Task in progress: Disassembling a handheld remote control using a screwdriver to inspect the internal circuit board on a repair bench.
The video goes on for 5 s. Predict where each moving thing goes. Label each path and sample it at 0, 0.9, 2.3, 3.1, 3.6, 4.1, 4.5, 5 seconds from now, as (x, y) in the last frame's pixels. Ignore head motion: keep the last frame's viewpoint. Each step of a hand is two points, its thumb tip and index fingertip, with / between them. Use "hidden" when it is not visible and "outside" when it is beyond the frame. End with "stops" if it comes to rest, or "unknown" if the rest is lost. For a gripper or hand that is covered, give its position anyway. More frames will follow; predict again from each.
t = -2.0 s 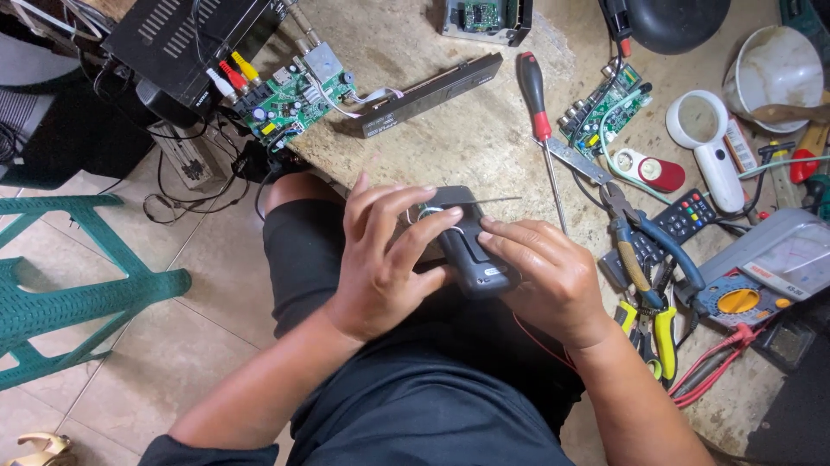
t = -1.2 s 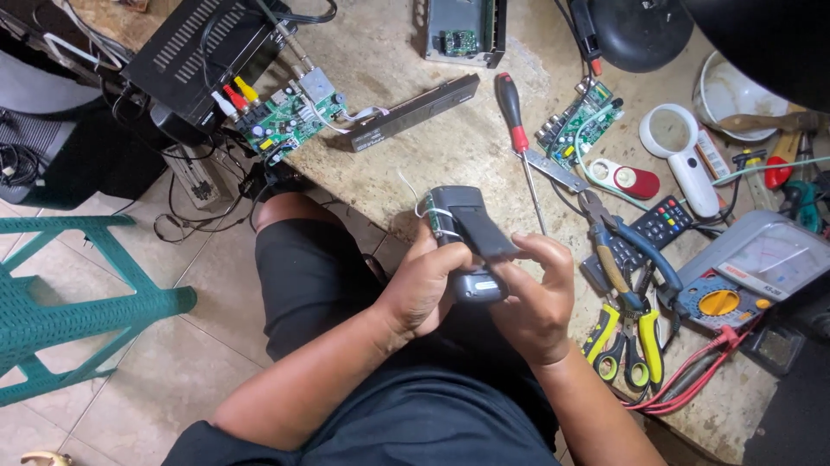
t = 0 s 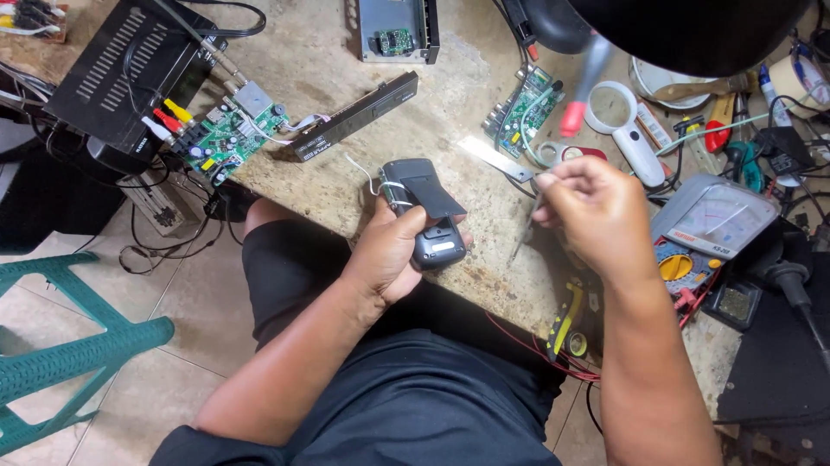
black handheld device with small circuit board and white wires: (423, 214) (479, 243) (485, 251) (460, 244) (458, 249) (458, 265) (439, 264) (438, 229)
red and black screwdriver: (568, 129) (684, 223) (641, 237) (683, 253) (566, 238) (566, 229) (553, 224) (506, 185)
left hand: (447, 216)/(417, 190) (489, 244)/(468, 213) (517, 267)/(481, 226) (487, 257)/(449, 200) (478, 245)/(454, 216) (484, 292)/(453, 225) (448, 288)/(442, 224) (438, 270)/(447, 215)
right hand: (545, 183)/(547, 181) (596, 243)/(605, 241) (557, 265)/(573, 253) (590, 263)/(595, 249) (495, 281)/(537, 285) (512, 262)/(529, 241) (508, 286)/(529, 232) (530, 226)/(528, 196)

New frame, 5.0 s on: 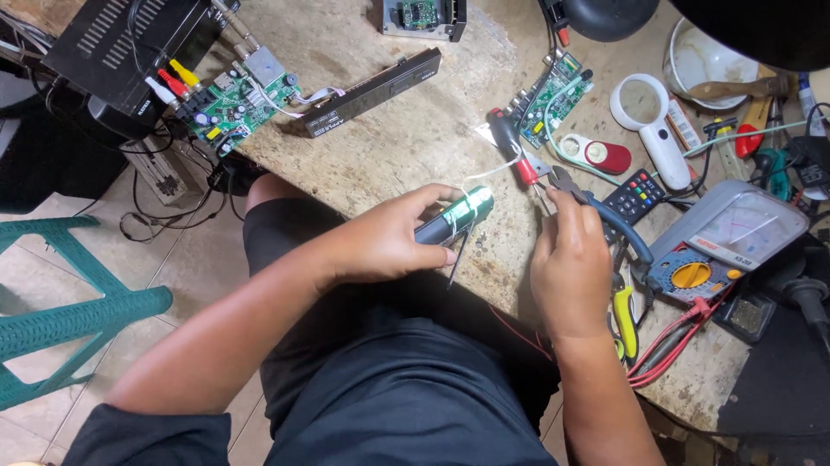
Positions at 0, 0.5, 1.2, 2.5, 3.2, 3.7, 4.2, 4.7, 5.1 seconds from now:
black handheld device with small circuit board and white wires: (454, 217) (474, 225) (476, 220) (475, 218) (485, 228) (481, 236) stops
red and black screwdriver: (529, 176) (494, 195) stops
left hand: (451, 261)/(463, 203) (478, 244)/(490, 216) (477, 289)/(476, 244) (484, 279)/(467, 256) (460, 230)/(476, 176) (496, 263)/(477, 198) (494, 262)/(476, 199) (492, 258)/(475, 198) (490, 251)/(476, 197)
right hand: (550, 222)/(551, 189) (512, 233)/(507, 212) (499, 262)/(500, 250) (495, 226)/(498, 225) (510, 242)/(515, 238) (506, 258)/(511, 251) stops

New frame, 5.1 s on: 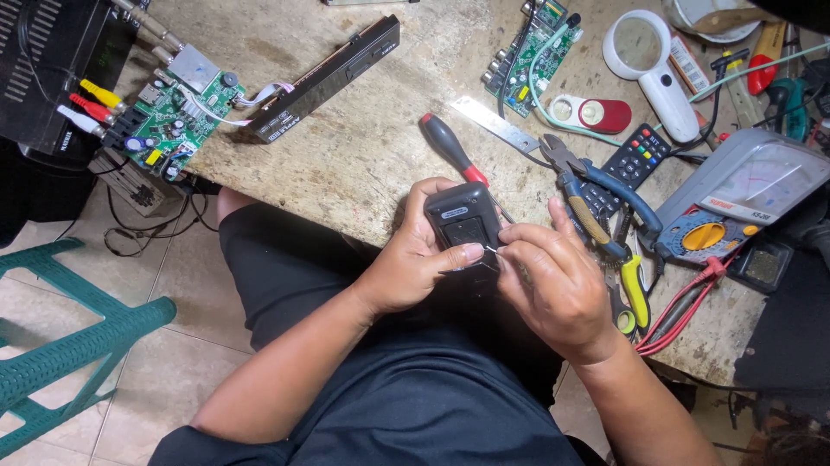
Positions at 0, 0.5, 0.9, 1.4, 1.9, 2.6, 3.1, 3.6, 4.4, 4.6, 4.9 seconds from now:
left hand: (479, 245)/(457, 187) (491, 259)/(461, 190) (495, 272)/(460, 194) (493, 261)/(460, 191) (471, 238)/(448, 193) (470, 237)/(448, 195) (492, 248)/(471, 190) (477, 224)/(457, 174) (490, 237)/(461, 173) (486, 232)/(454, 168) (476, 230)/(444, 165)
right hand: (498, 253)/(502, 249) (507, 262)/(506, 251) (515, 277)/(524, 270) (511, 275)/(519, 262) (501, 261)/(502, 252) (502, 257)/(500, 250) (501, 250)/(510, 249) (521, 297)/(545, 226) (496, 299)/(521, 244) (498, 297)/(525, 244) (497, 303)/(544, 228)

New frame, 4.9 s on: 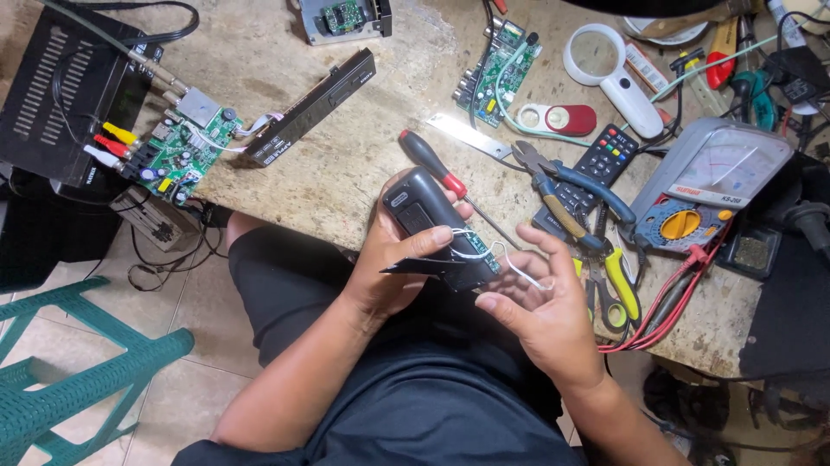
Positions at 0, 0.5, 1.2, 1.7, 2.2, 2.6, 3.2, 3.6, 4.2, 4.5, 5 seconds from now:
black handheld device with small circuit board and white wires: (438, 229) (450, 235) (445, 257) (442, 264) (438, 264) (437, 262) (431, 253) (433, 250) (436, 252) (430, 252) (430, 260)
left hand: (451, 231)/(420, 175) (421, 231)/(412, 196) (438, 293)/(432, 230) (454, 293)/(451, 219) (453, 294)/(447, 224) (457, 289)/(452, 224) (441, 277)/(438, 229) (439, 274)/(440, 233) (440, 276)/(442, 237) (437, 267)/(440, 229) (434, 284)/(438, 219)
right hand: (479, 299)/(519, 226) (489, 271)/(506, 233) (499, 246)/(487, 212) (480, 247)/(474, 212) (470, 229)/(479, 192) (463, 227)/(472, 209) (493, 218)/(510, 215) (491, 215)/(507, 209) (480, 229)/(499, 228) (477, 231)/(495, 230) (498, 235)/(515, 230)

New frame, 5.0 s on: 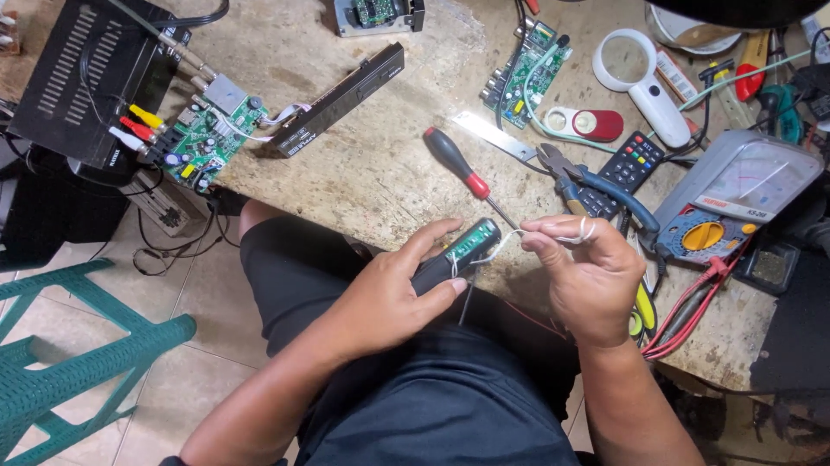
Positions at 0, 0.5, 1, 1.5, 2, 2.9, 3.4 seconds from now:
black handheld device with small circuit board and white wires: (455, 258) (464, 239) (475, 237) (477, 234) (484, 224) (491, 213) (493, 215)
cutting pliers with blue and tan handles: (585, 188) (585, 188) (585, 188) (585, 188) (585, 188) (579, 183) (609, 174)
left hand: (459, 282)/(464, 218) (453, 252)/(479, 214) (483, 260)/(487, 223) (480, 247)/(482, 221) (486, 241)/(487, 216) (495, 231)/(498, 226) (496, 228)/(493, 229)
right hand: (525, 236)/(542, 232) (522, 240)/(539, 227) (514, 236)/(524, 218) (515, 236)/(525, 222) (513, 212)/(522, 195) (570, 215)/(596, 204) (623, 273)/(649, 282)

